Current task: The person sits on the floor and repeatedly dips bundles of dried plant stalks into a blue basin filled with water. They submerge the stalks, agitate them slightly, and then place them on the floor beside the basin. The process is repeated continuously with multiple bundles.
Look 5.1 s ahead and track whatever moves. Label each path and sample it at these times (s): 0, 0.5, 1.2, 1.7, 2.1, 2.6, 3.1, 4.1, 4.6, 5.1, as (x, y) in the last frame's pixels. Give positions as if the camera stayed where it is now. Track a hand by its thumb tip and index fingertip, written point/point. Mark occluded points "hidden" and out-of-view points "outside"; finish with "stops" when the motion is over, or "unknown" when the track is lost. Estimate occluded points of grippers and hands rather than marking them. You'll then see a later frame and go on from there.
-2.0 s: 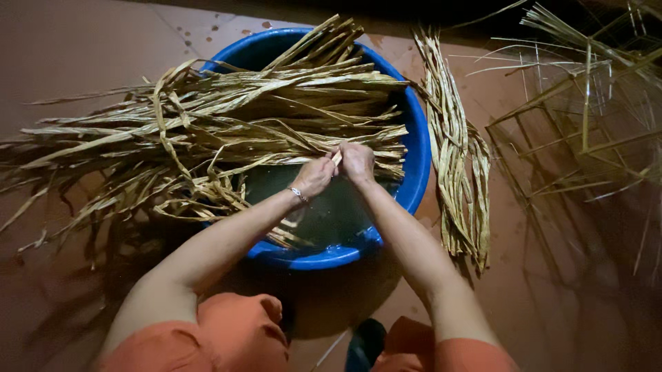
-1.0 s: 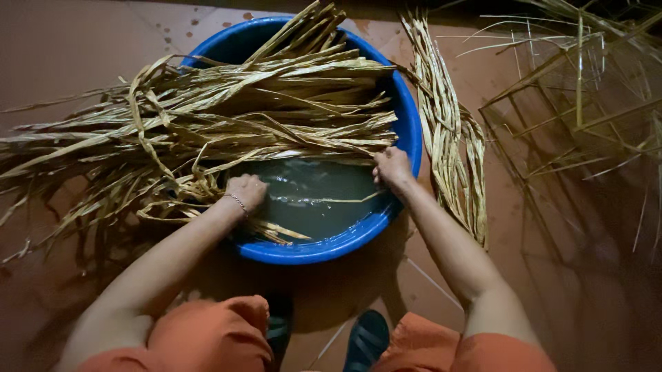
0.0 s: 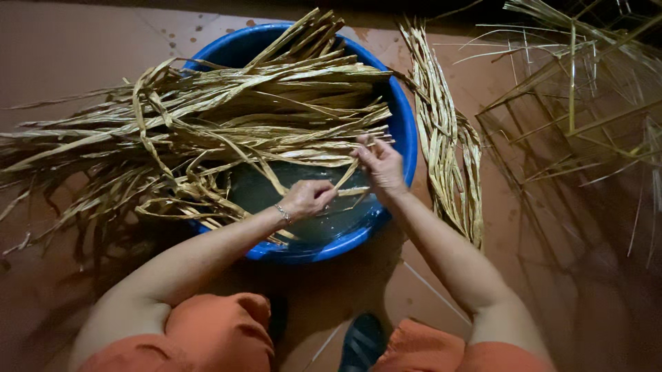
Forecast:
small bunch of dried plant stalks: (339, 186) (304, 210) (318, 186) (336, 164) (343, 171) (322, 227) (319, 196) (325, 181) (346, 163) (349, 154)
left hand: (334, 192)/(332, 194) (287, 222)/(286, 221) (320, 159)/(320, 173) (322, 179)/(320, 174) (284, 189)/(277, 190) (272, 197)/(270, 196) (306, 197)/(305, 198) (319, 165)/(321, 176) (298, 178)/(296, 179) (314, 212)/(323, 203)
right hand: (359, 148)/(360, 141) (319, 187)/(323, 186) (324, 142)/(314, 148) (388, 97)/(382, 97) (465, 102)/(460, 97) (358, 168)/(359, 172) (345, 168)/(343, 171) (327, 152)/(323, 157) (430, 105)/(426, 113) (442, 70)/(426, 73)

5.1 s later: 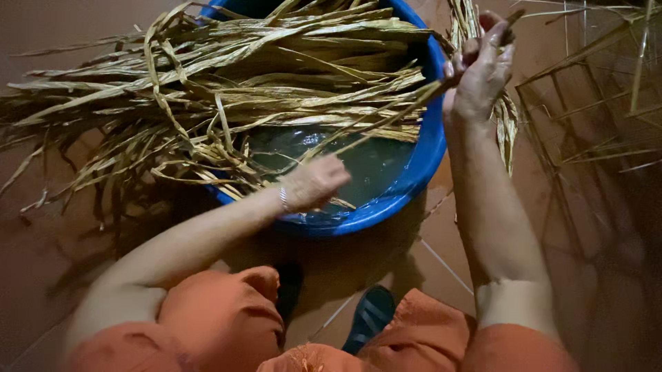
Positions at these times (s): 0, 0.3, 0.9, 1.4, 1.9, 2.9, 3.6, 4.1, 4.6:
small bunch of dried plant stalks: (378, 124) (346, 173) (314, 139) (329, 151) (356, 154) (335, 178) (331, 164) (330, 151) (329, 148)
left hand: (333, 183)/(343, 174) (319, 207)/(327, 204) (309, 131)/(314, 133) (330, 140)/(329, 151) (316, 170)/(308, 175) (348, 112)/(346, 92) (309, 169)/(307, 170) (324, 150)/(325, 150) (328, 138)/(330, 133)
right hand: (502, 30)/(481, 33) (414, 77)/(402, 85) (329, 124)/(325, 135) (345, 116)/(342, 124) (464, 122)/(454, 126) (377, 135)/(366, 142) (361, 133)/(359, 139) (345, 131)/(347, 133) (335, 123)/(335, 126)

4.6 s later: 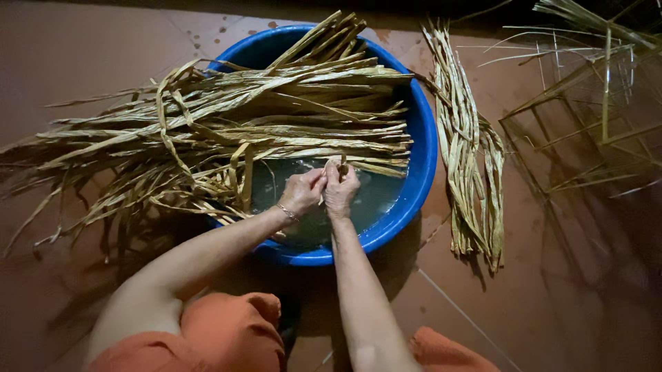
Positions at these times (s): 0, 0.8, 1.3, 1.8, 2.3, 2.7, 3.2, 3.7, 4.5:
small bunch of dried plant stalks: (326, 186) (328, 187) (347, 184) (371, 185) (378, 175) (328, 219) (330, 221) (337, 210) (334, 181)
left hand: (325, 178)/(326, 172) (329, 173)/(333, 177) (347, 189)/(342, 192) (337, 200)/(328, 202) (264, 189)/(269, 180) (272, 179)/(271, 181) (268, 199)/(266, 198) (338, 166)/(336, 168) (330, 171)/(328, 176)
right hand: (330, 163)/(331, 165) (336, 161)/(330, 162) (389, 149)/(382, 154) (478, 135)/(470, 140) (519, 149)/(508, 157) (393, 162)/(393, 174) (383, 168)/(385, 181) (349, 158)/(352, 161) (343, 153)/(343, 153)

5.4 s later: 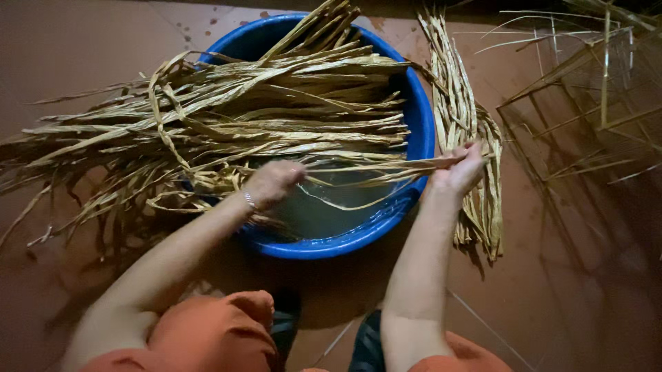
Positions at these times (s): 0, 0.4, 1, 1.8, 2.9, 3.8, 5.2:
small bunch of dried plant stalks: (367, 168) (332, 196) (335, 204) (333, 184) (360, 164) (328, 207) (323, 163)
left hand: (293, 181)/(295, 178) (252, 193)/(250, 194) (295, 222)/(303, 204) (329, 160)/(330, 161) (269, 192)/(274, 184) (275, 211)/(273, 211) (337, 156)/(342, 143)
right hand: (476, 141)/(468, 147) (387, 164)/(379, 166) (379, 159)/(380, 167) (335, 148)/(339, 139) (492, 131)/(478, 134) (346, 170)/(347, 164) (321, 132)/(310, 128)

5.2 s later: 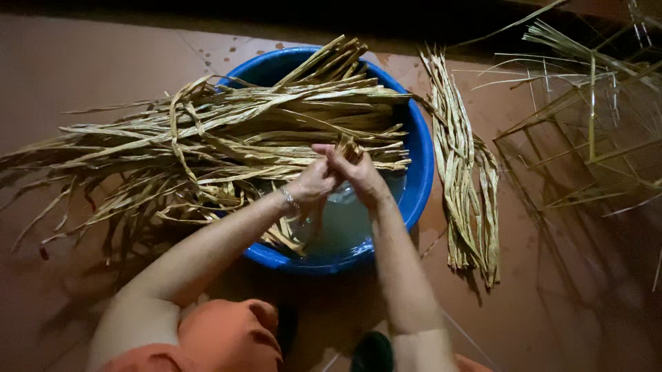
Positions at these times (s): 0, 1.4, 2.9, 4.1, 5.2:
small bunch of dried plant stalks: (329, 181) (341, 191) (345, 191) (336, 179) (346, 193)
left hand: (342, 176)/(347, 164) (328, 195)/(325, 192) (257, 194)/(256, 196) (285, 146)/(297, 118) (331, 203)/(330, 204)
right hand: (330, 151)/(320, 148) (352, 215)/(345, 167) (424, 188)/(448, 198) (393, 185)/(393, 184) (397, 194)/(387, 187)

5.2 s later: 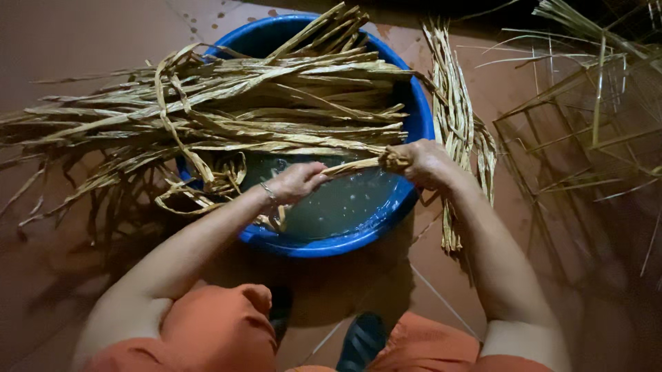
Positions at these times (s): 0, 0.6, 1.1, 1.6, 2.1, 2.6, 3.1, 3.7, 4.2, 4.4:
small bunch of dried plant stalks: (346, 167) (344, 162) (346, 170) (338, 169) (339, 169) (357, 174) (346, 166) (350, 100) (373, 140) (443, 84)
left hand: (330, 177)/(328, 178) (308, 169)/(301, 169) (283, 185)/(282, 184) (269, 184)/(269, 180) (267, 185)/(264, 184) (351, 185)/(353, 174) (296, 184)/(296, 179) (291, 120)/(295, 121) (306, 126)/(297, 127) (363, 56)/(361, 50)
right hand: (400, 169)/(390, 162) (412, 164)/(403, 161) (401, 163)/(403, 164) (404, 150)/(407, 155) (384, 163)/(391, 167) (381, 180)/(368, 175) (408, 168)/(403, 163) (421, 136)/(419, 134) (441, 166)/(443, 157) (494, 139)/(499, 130)

